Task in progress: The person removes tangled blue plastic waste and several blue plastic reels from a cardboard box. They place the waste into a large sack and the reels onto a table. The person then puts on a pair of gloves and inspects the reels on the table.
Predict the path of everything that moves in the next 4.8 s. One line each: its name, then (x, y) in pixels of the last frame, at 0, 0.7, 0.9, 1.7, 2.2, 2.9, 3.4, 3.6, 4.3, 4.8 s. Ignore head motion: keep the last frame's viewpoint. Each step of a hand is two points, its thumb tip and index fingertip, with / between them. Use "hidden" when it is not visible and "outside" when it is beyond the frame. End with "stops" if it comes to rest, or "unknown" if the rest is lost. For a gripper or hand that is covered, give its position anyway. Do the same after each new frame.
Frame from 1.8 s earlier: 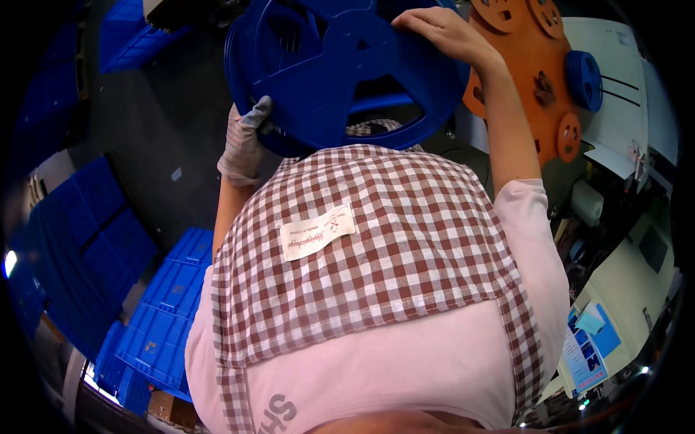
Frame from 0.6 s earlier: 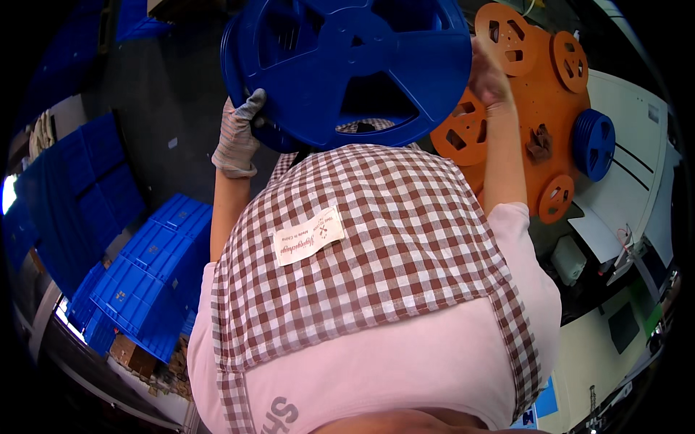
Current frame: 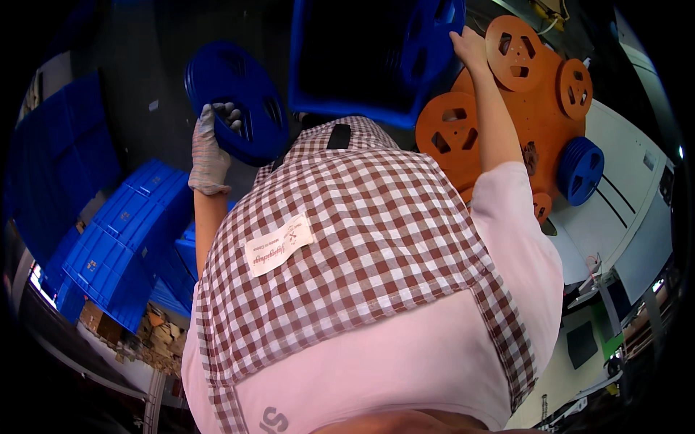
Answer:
blue plastic reel: (239, 101) (259, 82) (267, 68) (350, 45) (393, 56) (376, 56) (381, 57) (385, 51) (385, 51) (378, 58)
blue plastic reel: (232, 106) (250, 98) (257, 87) (279, 56) (266, 15) (263, 11) (285, 25) (310, 34) (310, 34) (289, 29)
left hand: (208, 108)/(221, 107) (208, 137)/(210, 134) (215, 123)/(217, 120) (259, 66)/(270, 56) (331, 37)/(306, 18) (329, 26)/(368, 5) (349, 25)/(381, 15) (385, 52)/(380, 12) (376, 32)/(382, 14) (374, 38)/(368, 6)
right hand: (449, 32)/(457, 35) (428, 32)/(434, 23) (402, 43)/(400, 30) (366, 50)/(393, 24) (433, 80)/(381, 63) (412, 83)/(359, 70) (403, 79)/(357, 77) (407, 76)/(367, 71) (410, 73)/(363, 77) (416, 75)/(367, 68)

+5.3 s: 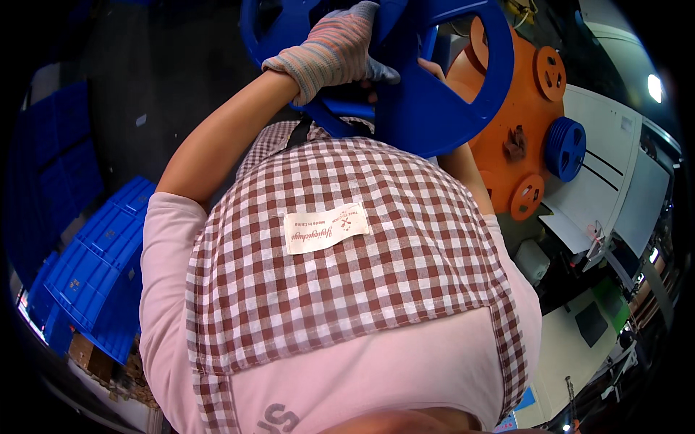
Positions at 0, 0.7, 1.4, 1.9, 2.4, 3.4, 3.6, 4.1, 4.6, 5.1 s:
blue plastic reel: (391, 47) (396, 47) (397, 43) (421, 51) (418, 26) hidden hidden hidden hidden hidden
blue plastic reel: (300, 28) (312, 18) (305, 18) (258, 35) (200, 120) (280, 35) (311, 46) (379, 34) (375, 39) (368, 43)
left hand: (397, 74)/(371, 11) (348, 42)/(333, 10) (344, 26)/(344, 15) (229, 29)/(237, 23) (166, 152)/(174, 136) (191, 87)/(205, 68) (279, 71)/(294, 34) (368, 34)/outside outside/(356, 3) (405, 75)/(410, 21)
right hand: (426, 58)/(375, 67) (439, 57)/(391, 56) (479, 75)/(432, 58) (488, 70)/(475, 60) (426, 28)/(428, 25) (305, 79)/(327, 35) (320, 57)/(338, 25) (426, 58)/(370, 55) (405, 70)/(355, 68) (409, 80)/(388, 64)

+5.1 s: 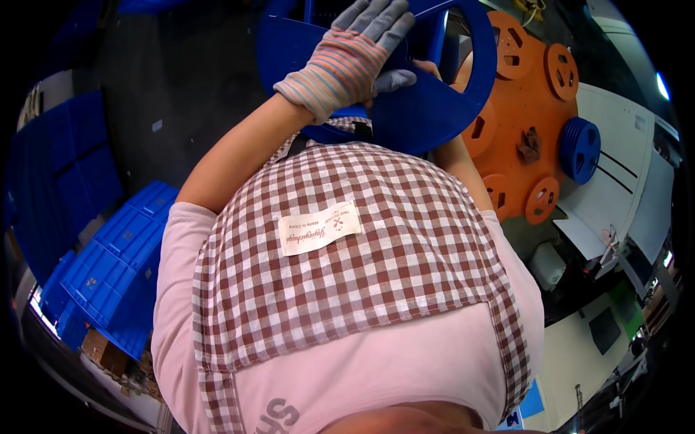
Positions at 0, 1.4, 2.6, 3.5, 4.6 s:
blue plastic reel: (375, 42) (374, 44) (387, 46) (385, 47) (410, 29)
left hand: (410, 74)/(413, 20) (377, 129)/(394, 78) (372, 127)/(385, 90) (302, 65)/(301, 60) (282, 202)/(279, 199)
right hand: (416, 78)/(395, 63) (432, 83)/(415, 59) (437, 91)/(422, 66) (440, 57)/(404, 61) (416, 30)/(425, 26)

